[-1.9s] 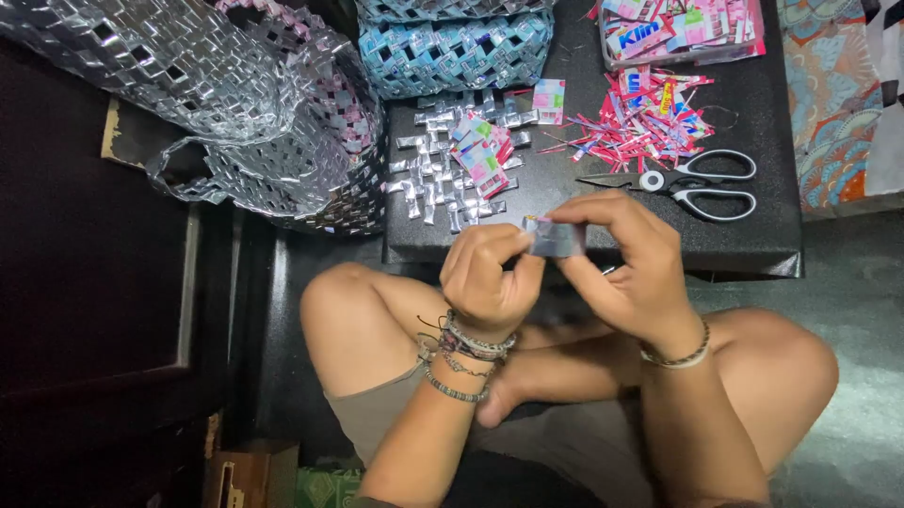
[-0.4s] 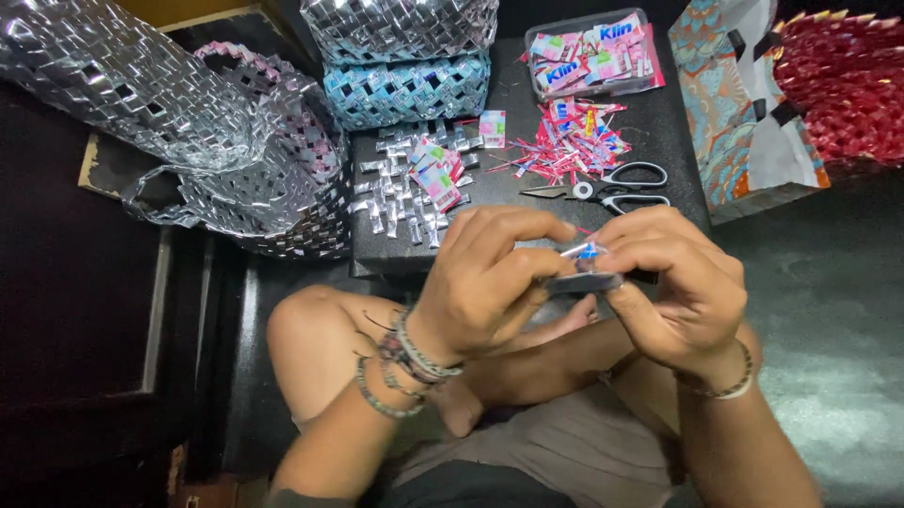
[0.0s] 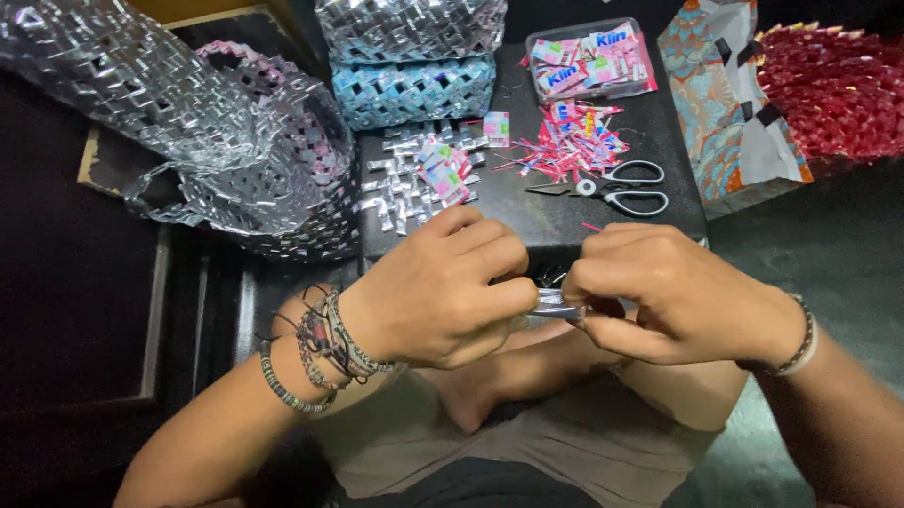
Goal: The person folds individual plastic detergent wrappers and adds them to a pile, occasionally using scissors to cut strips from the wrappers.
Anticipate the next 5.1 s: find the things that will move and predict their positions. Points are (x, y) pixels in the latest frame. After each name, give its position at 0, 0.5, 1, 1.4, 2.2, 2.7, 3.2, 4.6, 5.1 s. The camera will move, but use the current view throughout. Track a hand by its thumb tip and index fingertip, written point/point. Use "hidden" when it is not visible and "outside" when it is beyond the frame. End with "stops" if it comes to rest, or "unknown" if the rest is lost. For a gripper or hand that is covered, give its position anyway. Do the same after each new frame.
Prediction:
silver foil wrapper strip: (554, 303) (438, 253) (384, 217) (403, 223) (471, 235) (463, 239) (460, 247) (471, 240) (466, 240)
left hand: (518, 312)/(509, 301) (420, 260)/(407, 252) (366, 230)/(359, 231) (390, 239)/(371, 194) (453, 235)/(463, 241) (454, 241)/(460, 235) (450, 245)/(456, 253) (462, 231)/(467, 231) (455, 235)/(459, 231)
right hand: (590, 322)/(594, 313) (466, 268)/(474, 263) (418, 230)/(407, 221) (423, 243)/(420, 203) (480, 231)/(482, 249) (488, 233)/(485, 256) (465, 252)/(475, 262) (479, 239)/(480, 257) (515, 238)/(499, 232)

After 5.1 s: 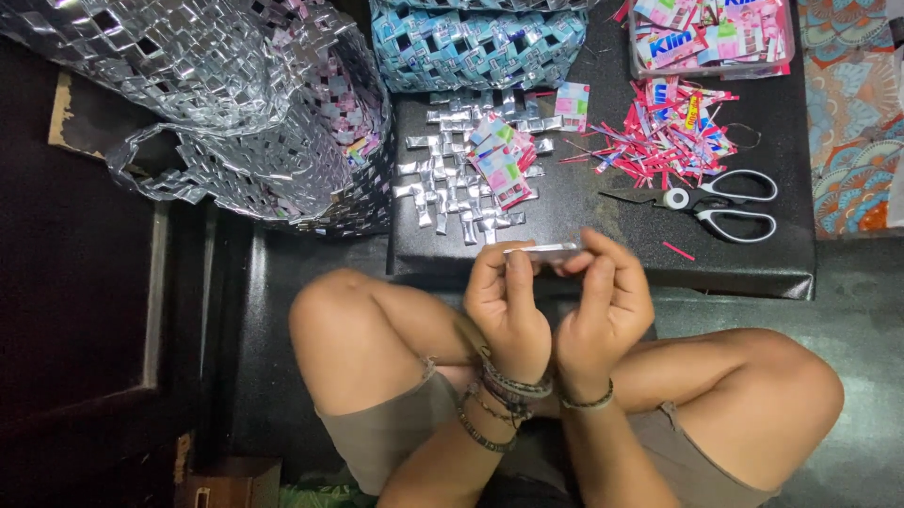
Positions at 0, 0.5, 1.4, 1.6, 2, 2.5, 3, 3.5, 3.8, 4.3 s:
silver foil wrapper strip: (544, 250) (581, 262) (549, 265) (544, 266) (561, 274) (558, 279) (556, 278) (553, 278) (550, 279) (554, 286)
left hand: (536, 248)/(539, 240) (567, 284)/(576, 269) (542, 266)/(543, 275) (542, 267)/(543, 281) (557, 276)/(559, 291) (551, 281)/(556, 292) (550, 285)/(552, 300) (546, 286)/(549, 300) (543, 286)/(548, 299) (547, 294)/(552, 306)
right hand: (607, 255)/(582, 240) (586, 274)/(586, 255) (561, 281)/(547, 286) (555, 285)/(544, 292) (564, 284)/(572, 282) (565, 284)/(571, 289) (562, 289)/(563, 297) (556, 284)/(558, 295) (552, 283)/(555, 292) (553, 288)/(561, 296)

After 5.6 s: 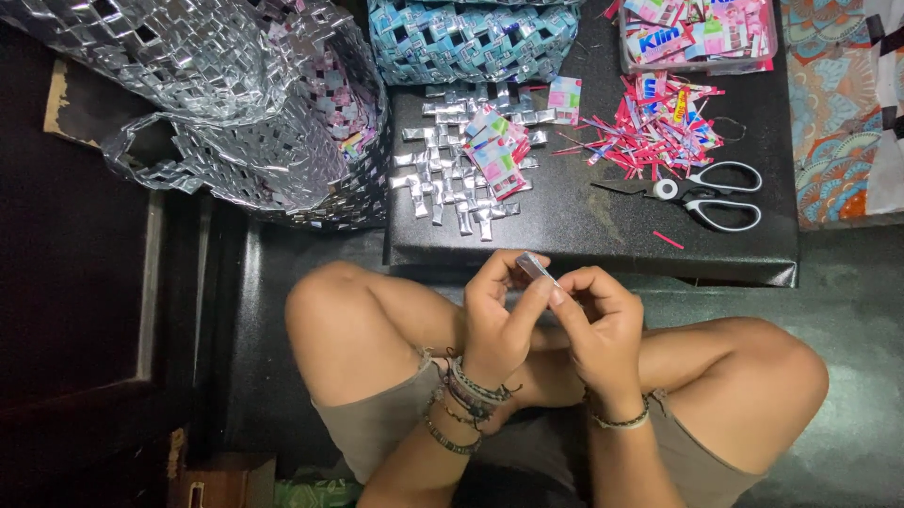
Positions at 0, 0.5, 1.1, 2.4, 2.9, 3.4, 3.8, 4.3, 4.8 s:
silver foil wrapper strip: (538, 272) (546, 280) (540, 281) (535, 280) (540, 295) (534, 292) (548, 281) (540, 279) (533, 272)
left hand: (550, 278)/(550, 271) (543, 265)/(546, 290) (541, 274)/(552, 285) (550, 266)/(583, 259) (547, 271)/(587, 270) (496, 247)/(557, 257) (529, 282)/(542, 235) (531, 271)/(528, 265) (530, 270)/(535, 259)
right hand: (548, 296)/(551, 303) (561, 286)/(561, 301) (545, 288)/(543, 288) (560, 296)/(542, 307) (557, 307)/(545, 328) (551, 300)/(541, 324) (578, 291)/(560, 317) (531, 301)/(547, 278) (540, 287)/(544, 277)

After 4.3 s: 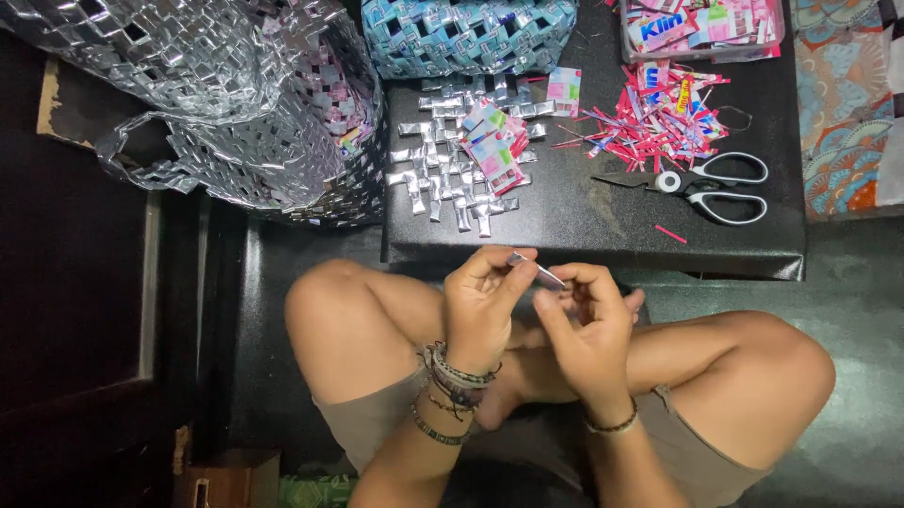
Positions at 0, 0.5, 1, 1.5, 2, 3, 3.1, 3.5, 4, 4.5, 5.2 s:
silver foil wrapper strip: (541, 272) (534, 266) (533, 267) (530, 269) (539, 281) (564, 310) (550, 296) (556, 278) (566, 269) (564, 273) (561, 266)
left hand: (532, 265)/(528, 258) (530, 264)/(536, 252) (532, 269)/(536, 247) (536, 275)/(538, 251) (541, 285)/(552, 277) (548, 318)/(540, 318) (561, 310)/(549, 287) (548, 281)/(554, 286) (557, 274)/(565, 283) (556, 274)/(571, 284) (528, 260)/(551, 270)
right hand: (532, 295)/(548, 271) (541, 281)/(545, 271) (531, 285)/(549, 281) (530, 281)/(551, 285) (547, 286)/(552, 290) (578, 324)/(583, 332) (576, 313)/(585, 329) (568, 286)/(584, 279) (577, 265)/(572, 278) (599, 266)/(582, 288) (589, 258)/(569, 272)

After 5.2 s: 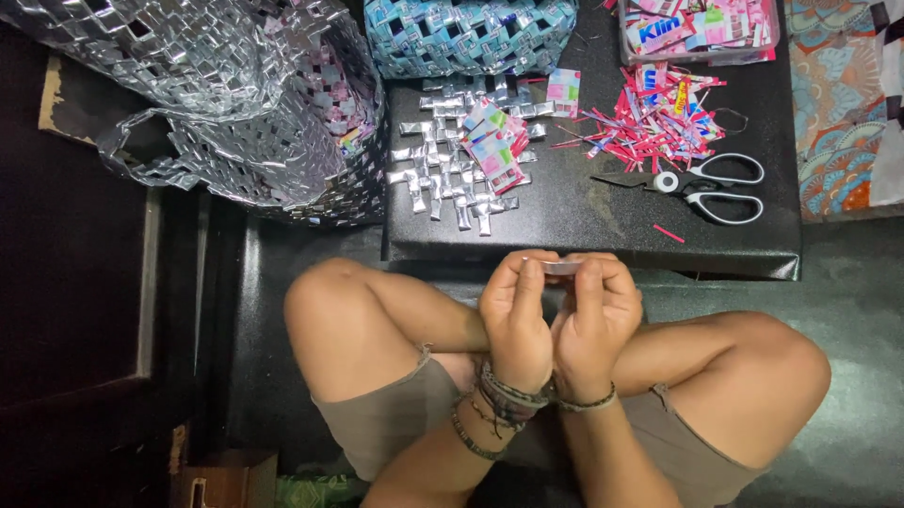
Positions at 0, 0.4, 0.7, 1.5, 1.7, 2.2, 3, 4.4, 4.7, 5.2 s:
silver foil wrapper strip: (559, 267) (548, 272) (533, 266) (543, 276) (539, 273) (542, 261) hidden hidden hidden hidden
left hand: (528, 261)/(550, 270) (526, 258)/(551, 242) (539, 256)/(575, 238) (527, 242)/(563, 261) (517, 235)/(555, 262) (409, 166)/(457, 155) (445, 138)/(428, 108) (470, 154)/(431, 109) (468, 157)/(427, 112) (463, 156)/(425, 114)
right hand: (588, 259)/(568, 273) (549, 277)/(561, 276) (552, 293)/(563, 274) (543, 284)/(542, 306) (540, 285)/(541, 308) (549, 280)/(550, 306) outside (506, 156)/(532, 115) (505, 157)/(531, 120) (504, 153)/(533, 127)

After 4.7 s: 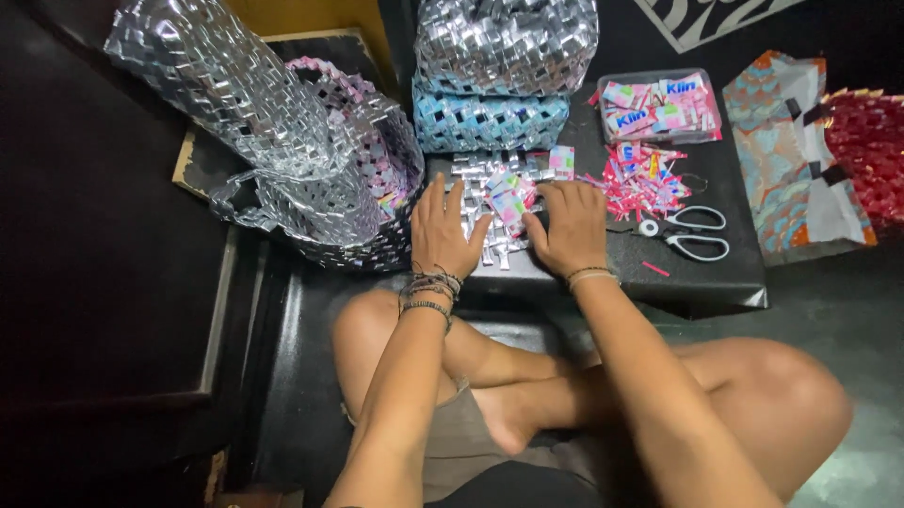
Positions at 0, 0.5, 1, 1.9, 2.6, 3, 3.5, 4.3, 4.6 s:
pink Klin detergent wrapper: (508, 207) (508, 207) (508, 207) (569, 172) (496, 183) (501, 182) (514, 182) (508, 185) (505, 185)
left hand: (491, 215)/(459, 183) (487, 214)/(457, 185) (495, 213)/(465, 183) (471, 189)/(456, 172) (489, 187)/(487, 200) (480, 189)/(478, 213) (487, 183)/(472, 218) (521, 203)/(518, 224) (516, 204)/(518, 206)
right hand: (521, 215)/(538, 188) (521, 211)/(540, 193) (507, 222)/(535, 197) (565, 184)/(565, 196) (510, 202)/(512, 220) (517, 201)/(525, 214) (549, 194)/(551, 185) (530, 206)/(536, 223) (531, 203)/(544, 232)

